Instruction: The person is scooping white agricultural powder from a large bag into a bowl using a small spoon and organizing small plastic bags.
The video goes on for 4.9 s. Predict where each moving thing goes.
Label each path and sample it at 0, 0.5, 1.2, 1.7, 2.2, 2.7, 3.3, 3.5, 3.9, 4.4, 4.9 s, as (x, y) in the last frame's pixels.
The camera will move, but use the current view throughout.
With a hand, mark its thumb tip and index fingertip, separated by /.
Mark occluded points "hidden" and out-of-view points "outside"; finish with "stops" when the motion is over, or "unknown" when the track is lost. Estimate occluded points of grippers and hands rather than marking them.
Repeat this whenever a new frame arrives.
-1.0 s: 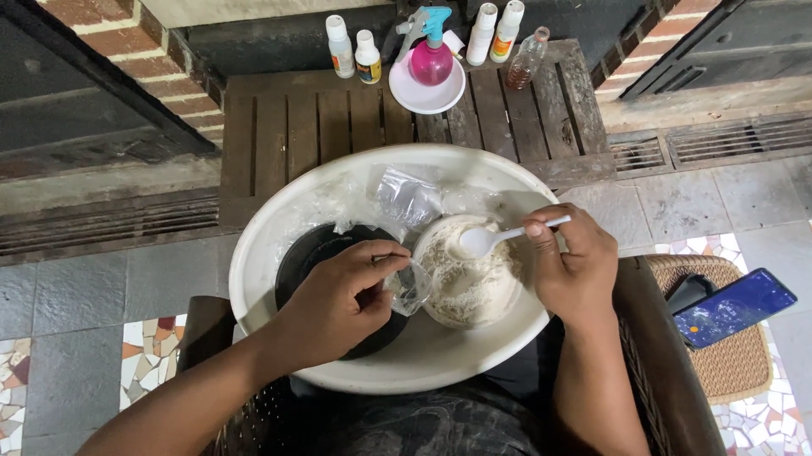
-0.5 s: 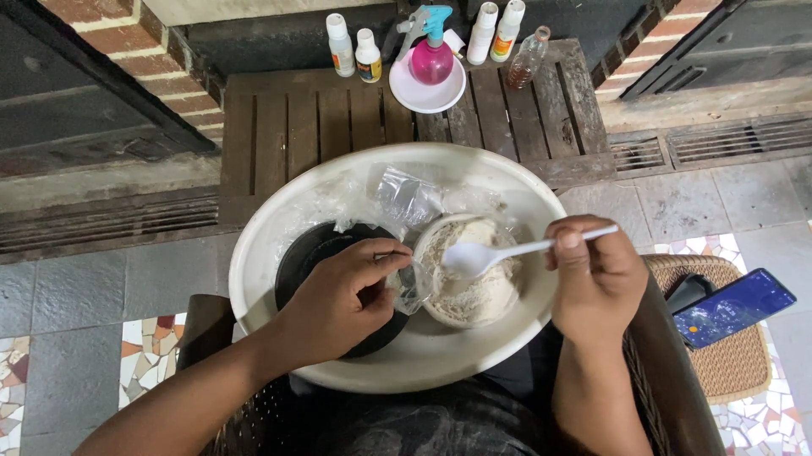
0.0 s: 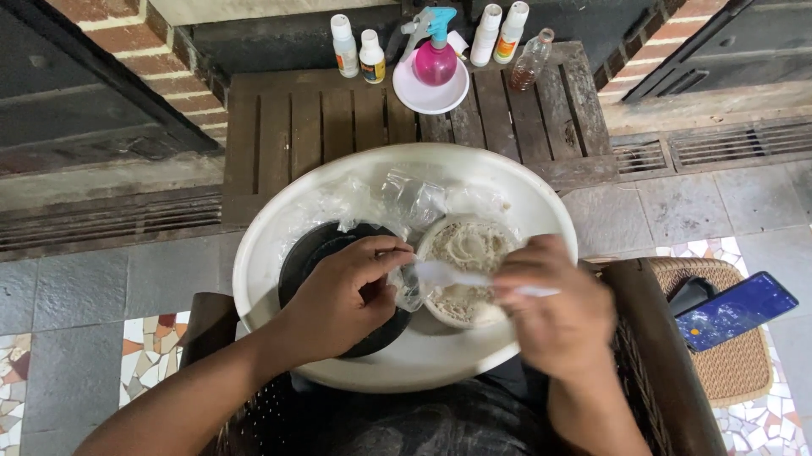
white plastic spoon: (469, 279) (509, 240) (521, 237) (522, 235) (519, 234) (527, 246) (475, 281) (510, 243) (502, 236) (517, 230) (509, 233)
right hand: (503, 293)/(494, 281) (546, 226)/(538, 232) (556, 224)/(548, 230) (552, 221)/(545, 228) (555, 217)/(546, 225) (590, 222)/(571, 235) (517, 297)/(501, 288) (547, 236)/(540, 236) (532, 224)/(525, 230) (553, 216)/(541, 223) (539, 218)/(531, 226)

